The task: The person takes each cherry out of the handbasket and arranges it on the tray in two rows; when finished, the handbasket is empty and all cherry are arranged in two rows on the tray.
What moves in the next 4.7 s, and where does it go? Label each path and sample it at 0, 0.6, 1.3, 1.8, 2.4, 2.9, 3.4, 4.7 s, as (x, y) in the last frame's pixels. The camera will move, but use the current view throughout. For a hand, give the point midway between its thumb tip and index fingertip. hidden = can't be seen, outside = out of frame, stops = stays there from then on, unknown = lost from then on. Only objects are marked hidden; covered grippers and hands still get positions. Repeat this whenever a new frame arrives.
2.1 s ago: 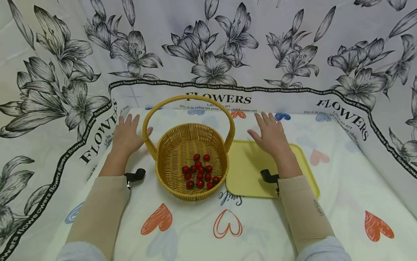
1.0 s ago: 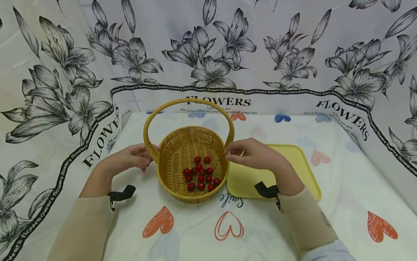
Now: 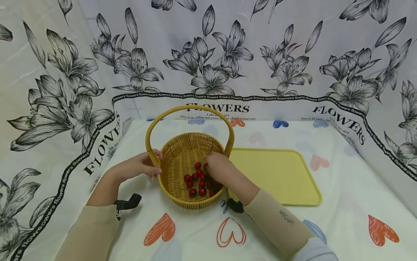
red cherry: (207, 164) (207, 164) (228, 148) (250, 132) (235, 145) (234, 150) stops
right hand: (202, 165) (201, 165) (224, 150) (246, 135) (228, 148) (228, 153) (231, 142) (208, 153)

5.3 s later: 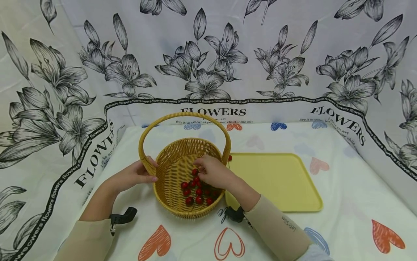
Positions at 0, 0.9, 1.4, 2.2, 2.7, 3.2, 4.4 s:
red cherry: (195, 172) (196, 170) hidden hidden (203, 157) (231, 146) (238, 157)
right hand: (191, 170) (191, 178) (191, 173) (188, 169) (197, 159) (227, 148) (235, 158)

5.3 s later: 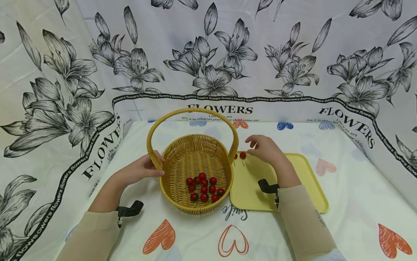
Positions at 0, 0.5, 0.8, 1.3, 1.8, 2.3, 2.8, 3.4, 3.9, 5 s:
red cherry: (213, 181) (213, 181) (213, 181) (213, 181) (212, 178) (210, 175) (209, 172) (224, 155) (253, 144) (252, 153)
right hand: (243, 147) (244, 140) (239, 147) (216, 170) (204, 181) (207, 182) (204, 175) (217, 160) (247, 147) (248, 156)

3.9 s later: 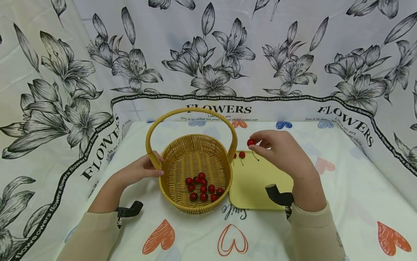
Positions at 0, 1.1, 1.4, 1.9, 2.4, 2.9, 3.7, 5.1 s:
red cherry: (251, 143) (251, 152) stops
right hand: (245, 147) (247, 155) (247, 155) (249, 146) (247, 135) (230, 145) (197, 173) (198, 172)

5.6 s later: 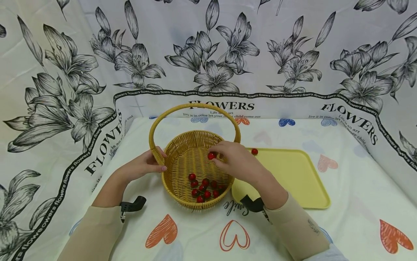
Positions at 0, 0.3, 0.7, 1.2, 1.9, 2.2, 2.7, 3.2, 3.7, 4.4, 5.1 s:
red cherry: (212, 155) (221, 150) (247, 137) (268, 132) (265, 149) stops
right hand: (206, 158) (216, 152) (243, 138) (264, 134) (261, 150) (261, 153) (262, 149) (258, 139) (247, 142) (215, 169) (200, 185)

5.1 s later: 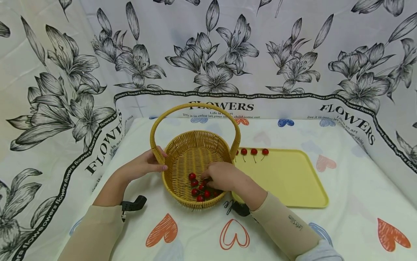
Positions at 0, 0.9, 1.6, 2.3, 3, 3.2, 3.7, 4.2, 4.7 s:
red cherry: (205, 181) (213, 164) (249, 144) (279, 135) (277, 147) (276, 149) stops
right hand: (200, 185) (207, 167) (245, 146) (274, 137) (275, 147) (274, 150) (272, 152) (273, 145) (266, 136)

